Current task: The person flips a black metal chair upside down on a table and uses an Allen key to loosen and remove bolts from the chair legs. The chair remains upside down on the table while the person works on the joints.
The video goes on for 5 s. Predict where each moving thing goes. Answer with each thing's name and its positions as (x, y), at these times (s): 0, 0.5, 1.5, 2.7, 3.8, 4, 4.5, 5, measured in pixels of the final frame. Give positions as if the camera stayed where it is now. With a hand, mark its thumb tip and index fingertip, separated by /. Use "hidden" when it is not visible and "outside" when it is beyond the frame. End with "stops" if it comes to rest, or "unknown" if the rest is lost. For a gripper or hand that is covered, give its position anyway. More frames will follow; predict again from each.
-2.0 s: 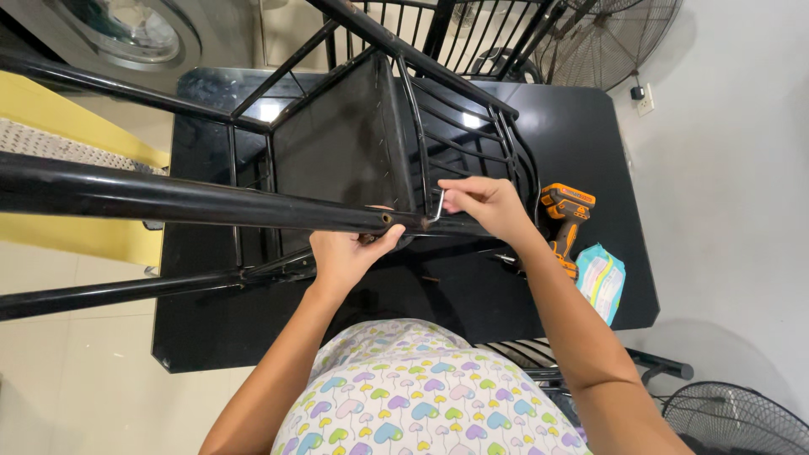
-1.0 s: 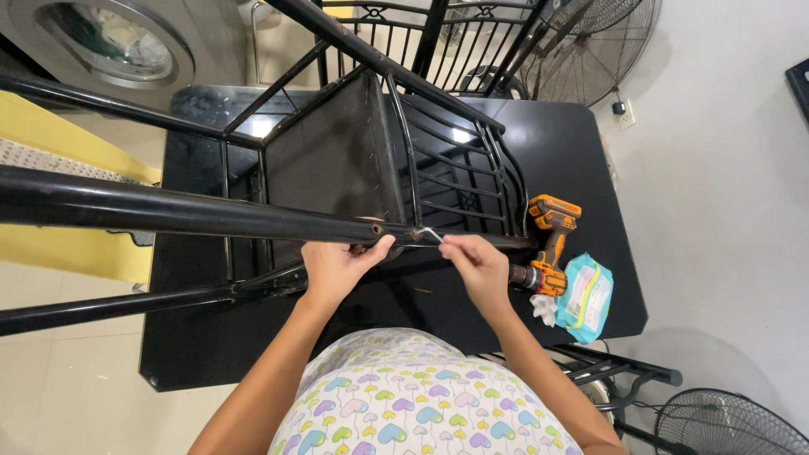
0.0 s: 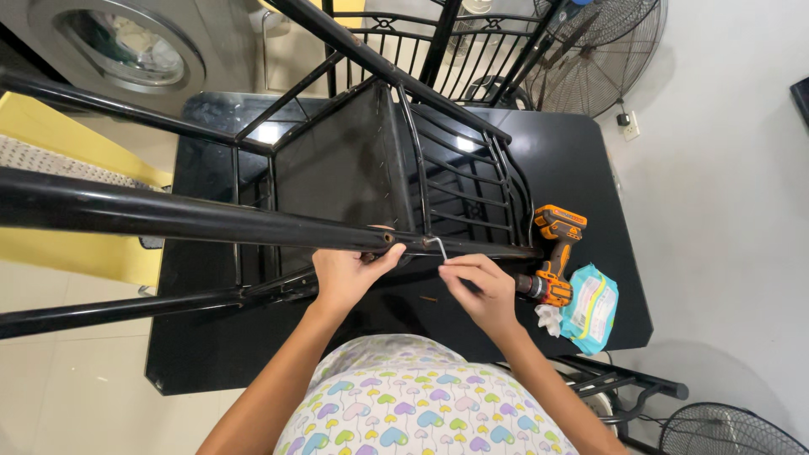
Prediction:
silver Allen key: (441, 246) (437, 227) (439, 243) (445, 244) (445, 245) (444, 245) (445, 240) (436, 223)
right hand: (445, 274)/(445, 267) (450, 211)/(441, 203) (452, 262)/(446, 256) (454, 270)/(450, 262) (428, 262)/(421, 254) (448, 264)/(448, 253) (463, 247)/(456, 241) (428, 202)/(423, 192)

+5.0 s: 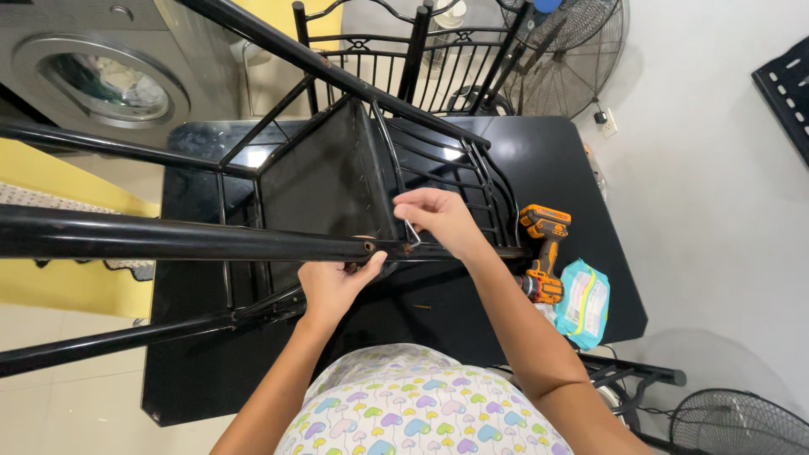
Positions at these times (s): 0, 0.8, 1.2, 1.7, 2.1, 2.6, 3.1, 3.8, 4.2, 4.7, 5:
silver Allen key: (412, 231) (428, 244) (421, 226) (419, 247) (424, 250) (429, 244) (413, 235) (427, 244) (425, 237) (422, 242) (419, 246)
right hand: (402, 211)/(397, 203) (446, 260)/(444, 252) (428, 213)/(418, 205) (417, 279)/(417, 269) (425, 278)/(423, 269) (448, 252)/(440, 242) (405, 215)/(396, 212) (442, 257)/(438, 248) (443, 226)/(431, 221) (393, 244)/(393, 239) (418, 275)/(408, 265)

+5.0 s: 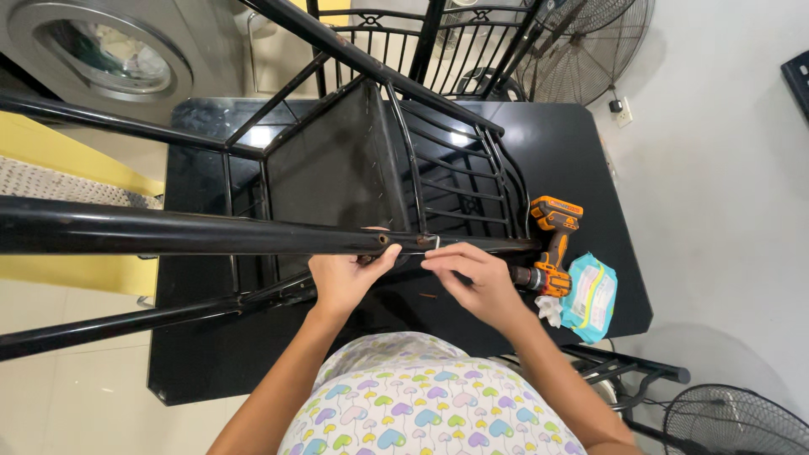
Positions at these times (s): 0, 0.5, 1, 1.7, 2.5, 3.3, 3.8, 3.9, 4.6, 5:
silver Allen key: (437, 241) (434, 236) (442, 234) (442, 232) (443, 229) (440, 216) (441, 214) (442, 217) (466, 232) (476, 260)
rusty bolt: (422, 240) (423, 237) (425, 240) (426, 239) (426, 238) (425, 236) (426, 234) (427, 234) (442, 253) (456, 279)
left hand: (397, 248)/(382, 233) (396, 245)/(382, 229) (400, 248)/(386, 233) (401, 248)/(386, 235) (398, 247)/(385, 231) (394, 261)/(347, 211) (391, 277)/(378, 270) (401, 282)/(395, 273) (427, 281)/(421, 252) (446, 292)/(446, 268)
right hand: (435, 271)/(426, 261) (441, 264)/(438, 250) (460, 242)/(453, 232) (423, 265)/(420, 256) (461, 224)/(455, 213) (446, 214)/(436, 193) (447, 206)/(436, 186) (446, 203)/(435, 185) (470, 228)/(460, 208) (482, 245)/(469, 235)

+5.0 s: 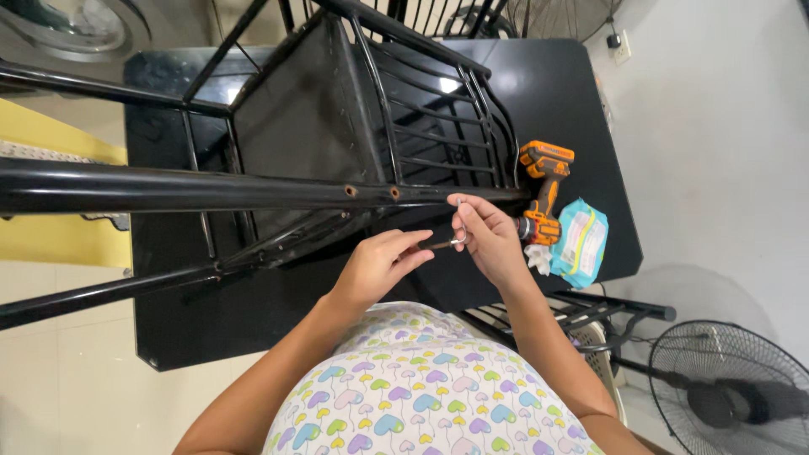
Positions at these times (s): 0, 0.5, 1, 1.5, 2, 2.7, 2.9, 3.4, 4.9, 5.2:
silver Allen key: (460, 225) (445, 258) (436, 255) hidden hidden hidden hidden hidden hidden hidden
rusty bolt: (439, 245) (434, 263) (426, 257) (425, 262) (427, 260) (431, 256) (432, 253) hidden (430, 245) (432, 246)
left hand: (428, 258)/(428, 234) (427, 277)/(426, 269) (421, 261)/(419, 258) (427, 267)/(421, 259) (426, 264)/(417, 260) (426, 263)/(422, 258) (425, 260)/(422, 255) (401, 251)/(398, 250) (427, 248)/(432, 234) (425, 250)/(430, 233)
right hand: (466, 209)/(452, 199) (445, 229)/(433, 230) (436, 227)/(428, 226) (429, 223)/(435, 239) (431, 218)/(441, 233) (428, 217)/(436, 236) (432, 212)/(440, 232) (458, 216)/(451, 223) (455, 246)/(448, 243) (448, 242)/(443, 239)

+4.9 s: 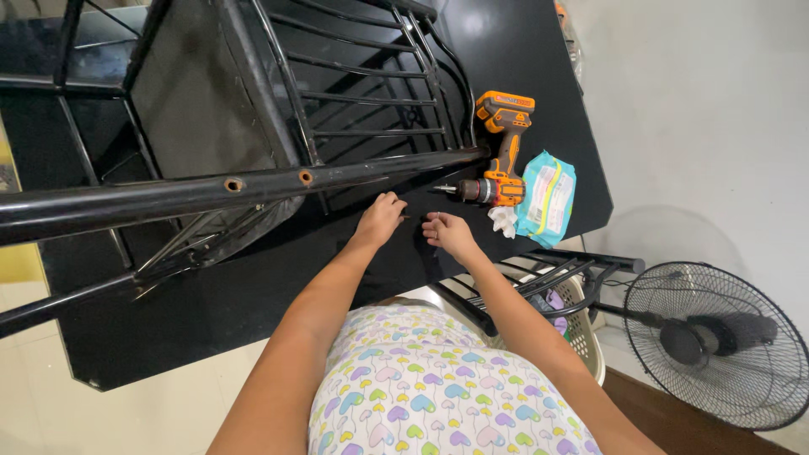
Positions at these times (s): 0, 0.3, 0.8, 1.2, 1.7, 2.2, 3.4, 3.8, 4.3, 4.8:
black metal chair: (215, 101) (215, 101) (215, 101) (215, 101) (251, 113) (234, 111) (136, 100) (160, 84) (149, 126) (78, 151)
rusty bolt: (404, 216) (407, 217) (394, 239) stops
left hand: (401, 220)/(405, 205) (399, 222)/(403, 203) (395, 229)/(375, 187) (341, 246)/(332, 236) (364, 197)/(357, 175) (341, 176)/(343, 166) (304, 218)/(316, 216) (273, 225)/(287, 228) (211, 250)/(202, 244) (6, 273)/outside
right hand: (431, 217)/(423, 212) (423, 213)/(418, 209) (435, 207)/(429, 199) (436, 178)/(433, 163) (410, 202)/(409, 179) (406, 197)/(405, 171) (384, 34)/(393, 11) (371, 43)/(380, 10) (350, 92)/(378, 81) (271, 180)/(311, 178)

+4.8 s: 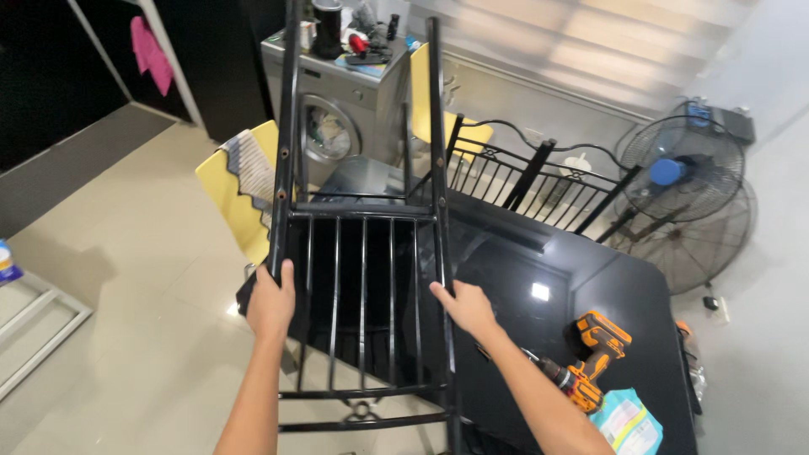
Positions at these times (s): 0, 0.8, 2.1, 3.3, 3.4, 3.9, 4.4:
black metal chair: (362, 227) (352, 231) (418, 222) (429, 194) stops
silver Allen key: hidden hidden hidden (465, 318) (460, 323) (454, 303) (449, 284)
left hand: (288, 265)/(268, 271) (267, 229)/(244, 229) (366, 195)/(353, 192) (451, 317)/(455, 328) (451, 317)/(454, 333) (450, 313)/(455, 320) (445, 287)/(446, 280)
right hand: (433, 284)/(451, 299) (446, 182)/(444, 196) (519, 271)/(510, 278) (495, 315)/(489, 318) (468, 314)/(484, 326) (428, 325)/(453, 335) (479, 304)/(528, 287)

